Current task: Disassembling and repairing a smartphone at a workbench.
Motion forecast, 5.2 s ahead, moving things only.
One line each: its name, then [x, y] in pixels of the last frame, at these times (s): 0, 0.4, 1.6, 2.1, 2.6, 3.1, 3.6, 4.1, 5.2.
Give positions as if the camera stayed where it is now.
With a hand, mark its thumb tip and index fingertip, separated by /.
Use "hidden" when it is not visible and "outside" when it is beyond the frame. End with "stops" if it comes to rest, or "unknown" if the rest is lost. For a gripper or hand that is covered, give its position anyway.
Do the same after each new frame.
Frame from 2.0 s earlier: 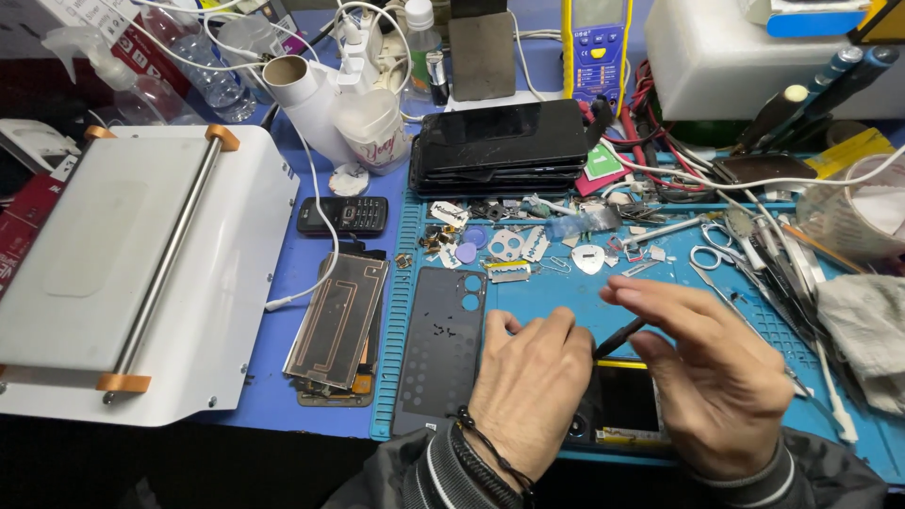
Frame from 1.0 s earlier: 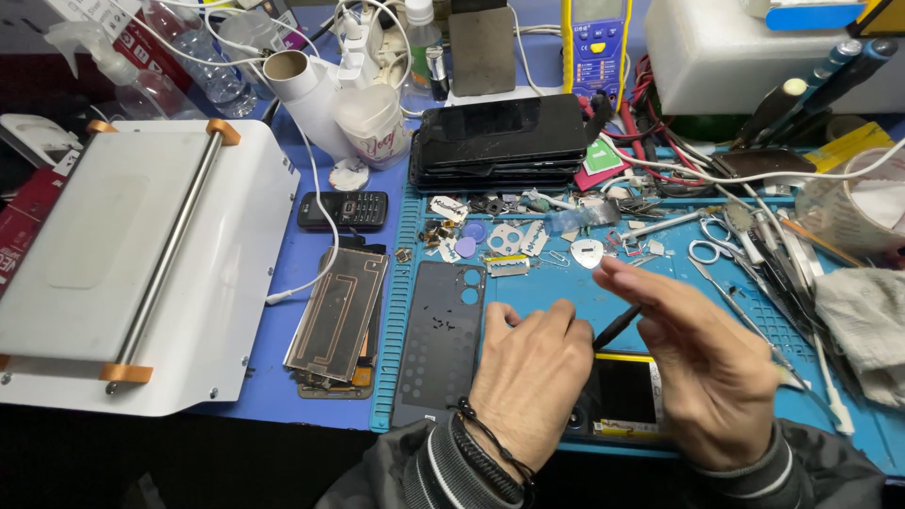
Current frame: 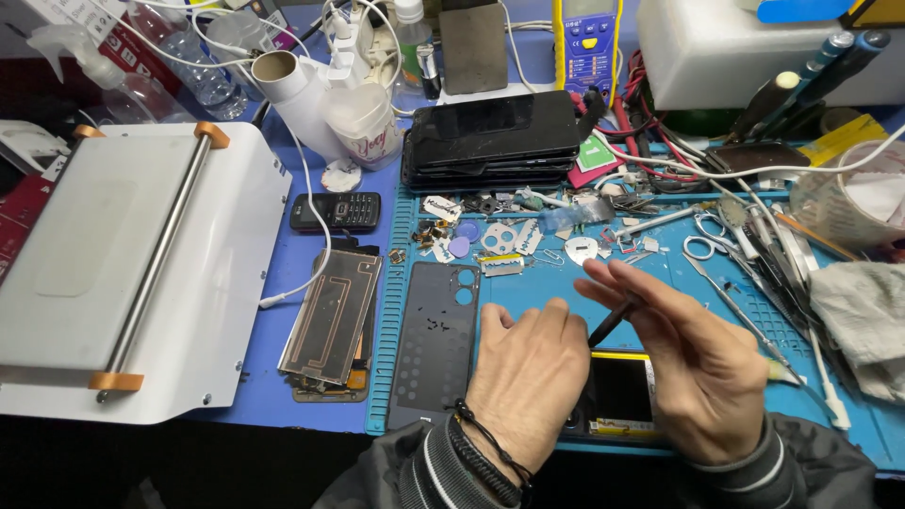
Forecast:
thin black precision screwdriver: [614, 320] [608, 327] [731, 354] [745, 360] [756, 366] [688, 408] [690, 438] [677, 437] hidden
left hand: [571, 342]/[567, 346] [570, 343]/[568, 346] [535, 327]/[543, 327] [427, 328]/[427, 325] [437, 328]/[430, 319] [467, 339]/[460, 326] [513, 379]/[510, 373] [575, 450]/[566, 394] [586, 435]/[604, 405]
right hand: [629, 326]/[612, 268] [604, 330]/[618, 279] [785, 325]/[764, 307] unknown

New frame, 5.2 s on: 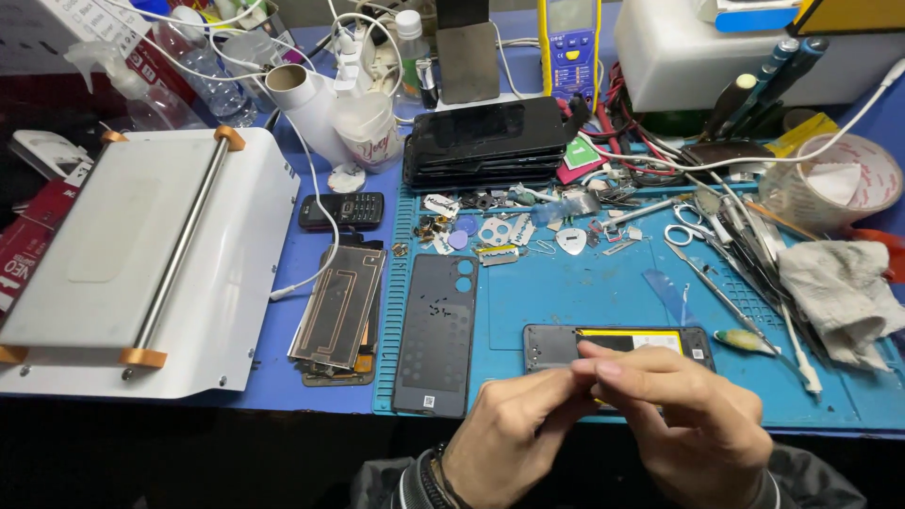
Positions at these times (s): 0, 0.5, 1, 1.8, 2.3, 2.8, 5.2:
thin black precision screwdriver: hidden [606, 385] [602, 400] [606, 391] [612, 391] [605, 399] [756, 373]
left hand: [584, 406]/[601, 376] [580, 407]/[590, 379] [571, 394]/[573, 391] [572, 396]/[574, 391] [570, 397]/[571, 395] [569, 396]/[571, 393] [427, 308]/[425, 308]
right hand: [600, 391]/[614, 372] [626, 396]/[632, 370] [616, 404]/[628, 373] [625, 398]/[620, 358] [623, 407]/[624, 362] [628, 400]/[628, 362] [787, 351]/[765, 346]

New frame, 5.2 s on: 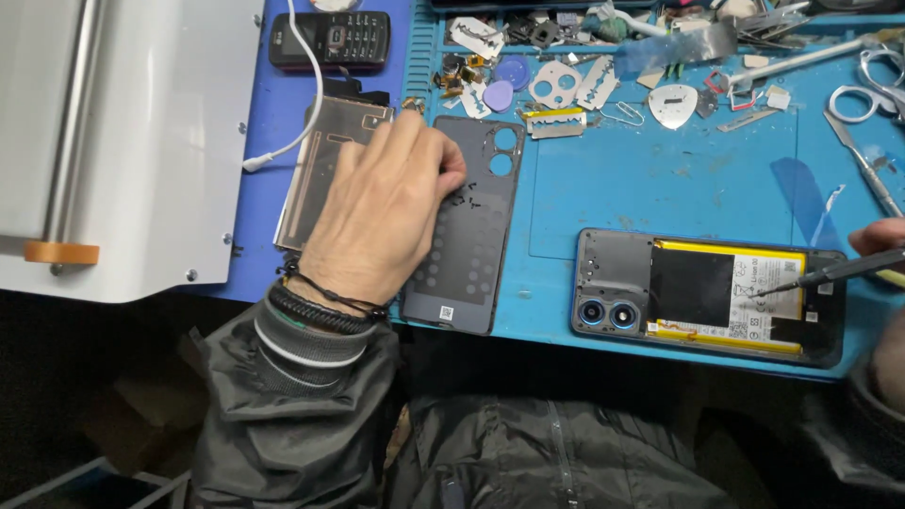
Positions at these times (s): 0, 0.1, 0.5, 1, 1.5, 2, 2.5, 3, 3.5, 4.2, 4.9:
thin black precision screwdriver: [846, 269] [835, 275] [774, 308] [737, 290] [675, 288] [679, 280] [683, 299] [683, 302] [688, 287] [700, 290] [699, 282]
left hand: [447, 171]/[444, 171] [446, 170]/[445, 154] [591, 328]/[589, 237] [599, 341]/[588, 238] [636, 295]/[619, 269] [624, 296]/[634, 265] [639, 309]/[622, 272] [594, 278]/[594, 280] [565, 271]/[573, 264] [560, 273]/[581, 268] [578, 281]/[582, 271]

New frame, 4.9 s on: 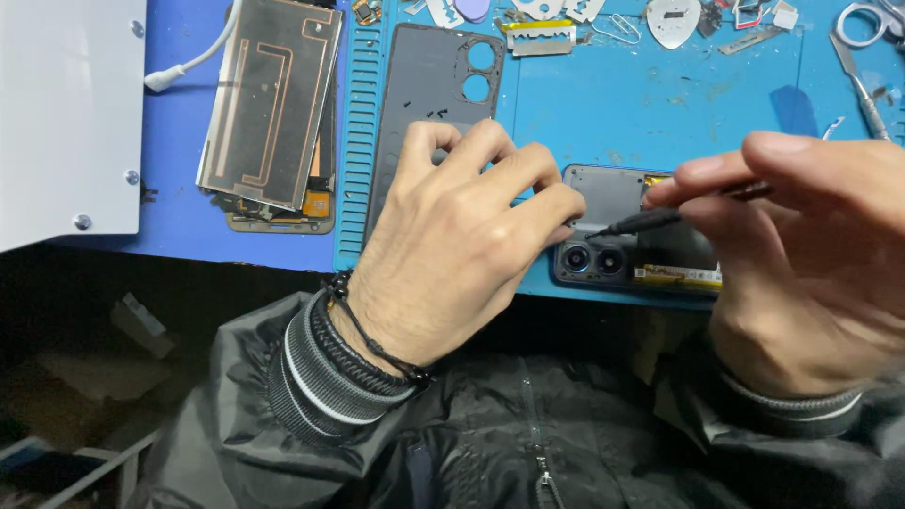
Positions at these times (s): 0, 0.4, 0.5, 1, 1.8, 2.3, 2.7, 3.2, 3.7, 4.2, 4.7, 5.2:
thin black precision screwdriver: [676, 213] [844, 200] [808, 177] [835, 168] stops
brown-handled screwdriver with gold collar: hidden hidden hidden outside outside outside outside [715, 237] [705, 229] [696, 232] stops
left hand: [556, 218]/[562, 207] [579, 222]/[576, 206] [588, 235]/[595, 208] [609, 268]/[612, 197] [605, 285]/[608, 224] [606, 292]/[613, 223] [560, 286]/[557, 175] [552, 287]/[537, 180] stops
right hand: [700, 187]/[785, 149] [882, 209]/[848, 157] [822, 201]/[863, 114] outside outside outside unknown

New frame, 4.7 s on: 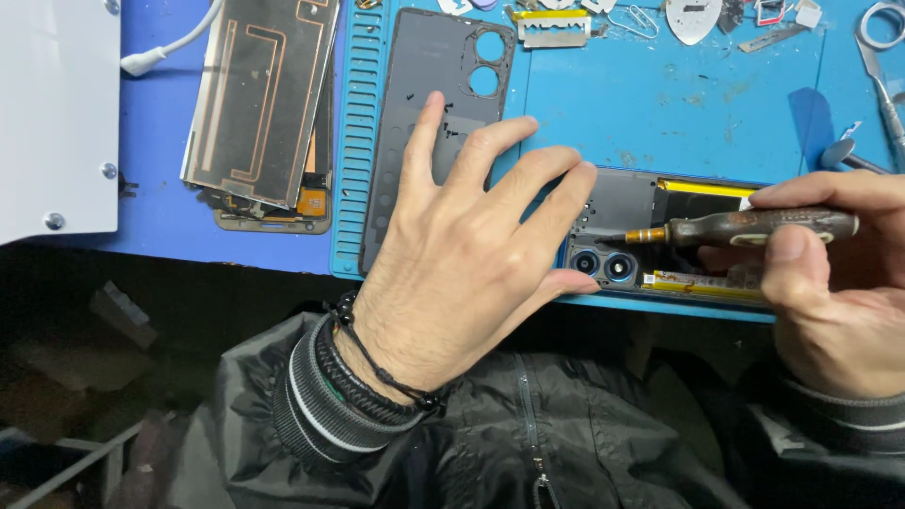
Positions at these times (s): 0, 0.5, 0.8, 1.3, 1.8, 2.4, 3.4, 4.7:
brown-handled screwdriver with gold collar: [742, 228] [744, 231] [745, 230] [744, 231] [745, 232] [755, 235] [748, 255] [733, 256]
left hand: [585, 282]/[585, 170] [586, 283]/[585, 172] [584, 283]/[585, 172] [586, 285]/[585, 174] [584, 285]/[585, 173] [600, 259]/[611, 212] [587, 292]/[572, 168] [588, 304]/[569, 181]
right hand: [782, 227]/[789, 192] [781, 226]/[791, 191] [781, 232]/[791, 191] [781, 232]/[790, 193] [772, 229]/[791, 193] [805, 236]/[802, 194] [656, 263]/[726, 219] [649, 271]/[717, 226]

